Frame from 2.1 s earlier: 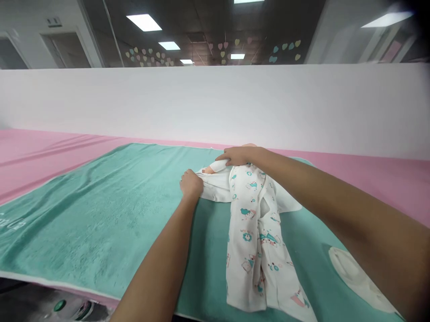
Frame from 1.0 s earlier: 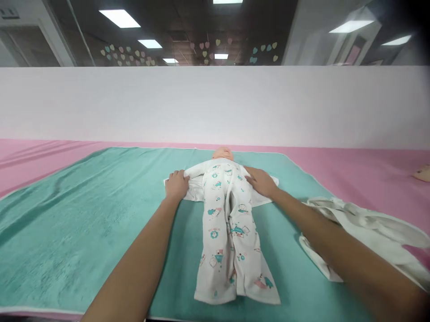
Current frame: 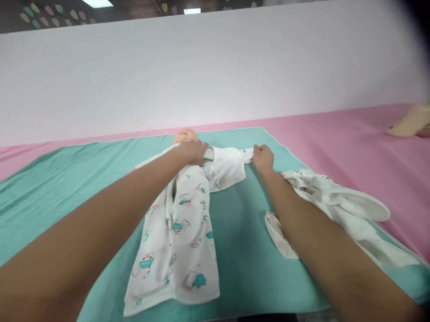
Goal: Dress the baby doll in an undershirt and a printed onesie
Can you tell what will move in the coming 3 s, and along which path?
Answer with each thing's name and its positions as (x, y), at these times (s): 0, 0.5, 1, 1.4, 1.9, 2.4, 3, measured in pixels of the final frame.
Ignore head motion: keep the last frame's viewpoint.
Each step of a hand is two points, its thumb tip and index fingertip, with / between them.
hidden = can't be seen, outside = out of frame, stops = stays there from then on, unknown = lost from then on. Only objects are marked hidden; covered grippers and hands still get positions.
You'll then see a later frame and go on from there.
baby doll with white cloth body: (185, 159) (166, 160) (170, 158) (176, 165) stops
white baby pants with teal prints: (179, 228) (179, 228) (179, 228) (179, 228) (160, 238) (167, 238) (177, 239)
left hand: (202, 168)/(208, 149) (200, 160)/(204, 157) (211, 152)/(210, 146) (169, 153)/(169, 151) (154, 187)/(157, 174) (148, 193)/(155, 175) (160, 210)/(159, 198)
right hand: (257, 146)/(255, 152) (260, 144)/(254, 150) (256, 145)/(252, 153) (229, 147)/(230, 140) (184, 178)/(192, 167) (194, 183)/(199, 176) (198, 209)/(200, 196)

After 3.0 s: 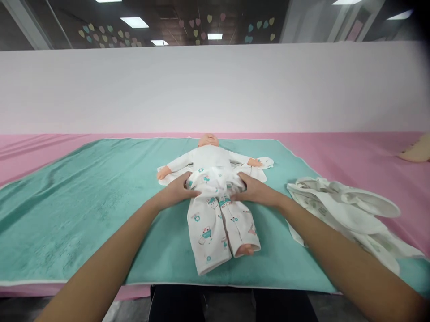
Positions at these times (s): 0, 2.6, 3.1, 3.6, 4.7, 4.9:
baby doll with white cloth body: (211, 161) (211, 161) (209, 166) (145, 144) (85, 167) (85, 167)
white baby pants with teal prints: (218, 216) hidden hidden (175, 227) (175, 227) (179, 225)
white baby shirt with teal-print sleeves: (245, 172) (245, 172) (245, 172) (245, 172) (207, 174) (208, 173)
right hand: (233, 195)/(233, 186) (271, 202)/(256, 192) (224, 157)/(218, 164) (157, 138)/(152, 140) (238, 167)/(244, 162) (248, 167)/(250, 167)

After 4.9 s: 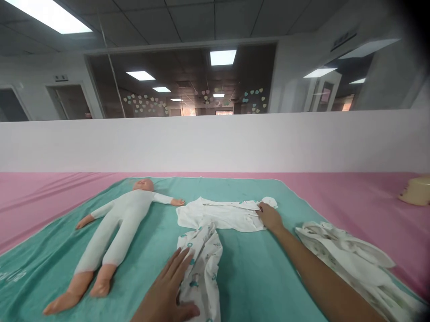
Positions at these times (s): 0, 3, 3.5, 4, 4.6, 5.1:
cream baby shirt with bear prints: (349, 259) (306, 246) (273, 302) (213, 283) outside outside
left hand: (189, 304)/(191, 255) outside/(226, 262) unknown
right hand: (258, 210)/(259, 210) (395, 80)/(355, 117) unknown

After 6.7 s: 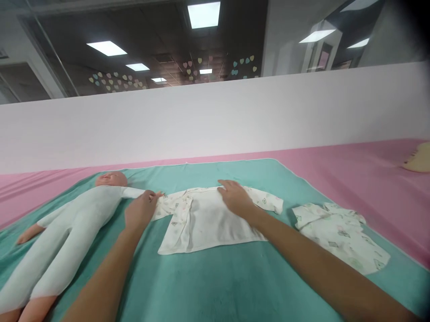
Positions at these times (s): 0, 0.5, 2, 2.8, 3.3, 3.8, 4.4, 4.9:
baby doll with white cloth body: (86, 212) (86, 212) (86, 213) (143, 205) (232, 213) (221, 205) (219, 204) (221, 208)
cream baby shirt with bear prints: (211, 218) (207, 219) (228, 214) (228, 214) (228, 214) (228, 214) (192, 224) (197, 224)
left hand: (158, 196)/(156, 199) (188, 205)/(188, 196) (54, 212)/(63, 223) (114, 215)/(125, 204) (225, 225)/(209, 213) unknown
right hand: (224, 196)/(218, 192) (198, 200)/(200, 190) (95, 210)/(96, 206) (166, 196)/(152, 201) unknown

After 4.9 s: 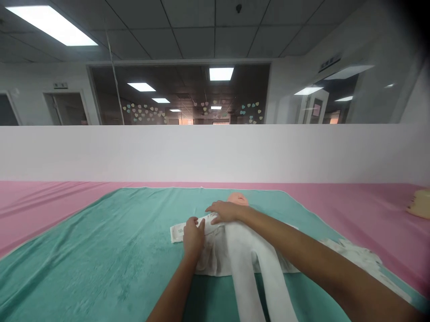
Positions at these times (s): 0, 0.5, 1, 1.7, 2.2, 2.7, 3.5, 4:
baby doll with white cloth body: (245, 234) (261, 235) (264, 238) (258, 236) (242, 235) (236, 231) (240, 232) (232, 225)
cream baby shirt with bear prints: (215, 250) (225, 249) (224, 249) (223, 246) (209, 229) (205, 226) (218, 237) (241, 245)
left hand: (200, 219)/(197, 219) (210, 226)/(208, 222) (205, 214)/(207, 216) (215, 219)/(217, 224) (228, 206)/(229, 213) (216, 223)/(215, 224) (242, 222)/(236, 212) (265, 217)/(268, 217)
right hand: (212, 224)/(205, 214) (223, 223)/(215, 218) (218, 225)/(213, 220) (273, 226)/(272, 237) (256, 232)/(255, 223) (254, 231)/(252, 220) (256, 224)/(247, 218) (249, 239)/(242, 229)

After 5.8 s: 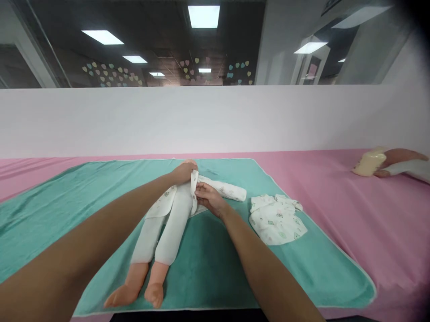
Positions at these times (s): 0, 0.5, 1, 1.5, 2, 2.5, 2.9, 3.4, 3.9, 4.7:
cream baby shirt with bear prints: (191, 192) (183, 193) (180, 197) (183, 193) (180, 193) (175, 196) (179, 196) stops
cream baby pants with bear prints: (276, 218) (276, 218) (276, 218) (276, 218) (276, 218) (276, 218) (276, 218) (276, 218) (279, 217) (191, 204)
left hand: (198, 172)/(199, 174) (174, 180)/(172, 180) (166, 200)/(170, 211) (160, 194)/(160, 200) (148, 192)/(149, 192) (159, 195)/(158, 205) (158, 196)/(157, 206) (161, 199)/(153, 208) (156, 197)/(145, 208) outside/(165, 290)
right hand: (196, 192)/(195, 188) (185, 208)/(190, 210) (195, 190)/(198, 196) (199, 189)/(199, 191) (172, 190)/(178, 179) (180, 203)/(186, 211) (185, 183)/(182, 182) (184, 171)/(182, 169) (290, 237)/(288, 231) unknown

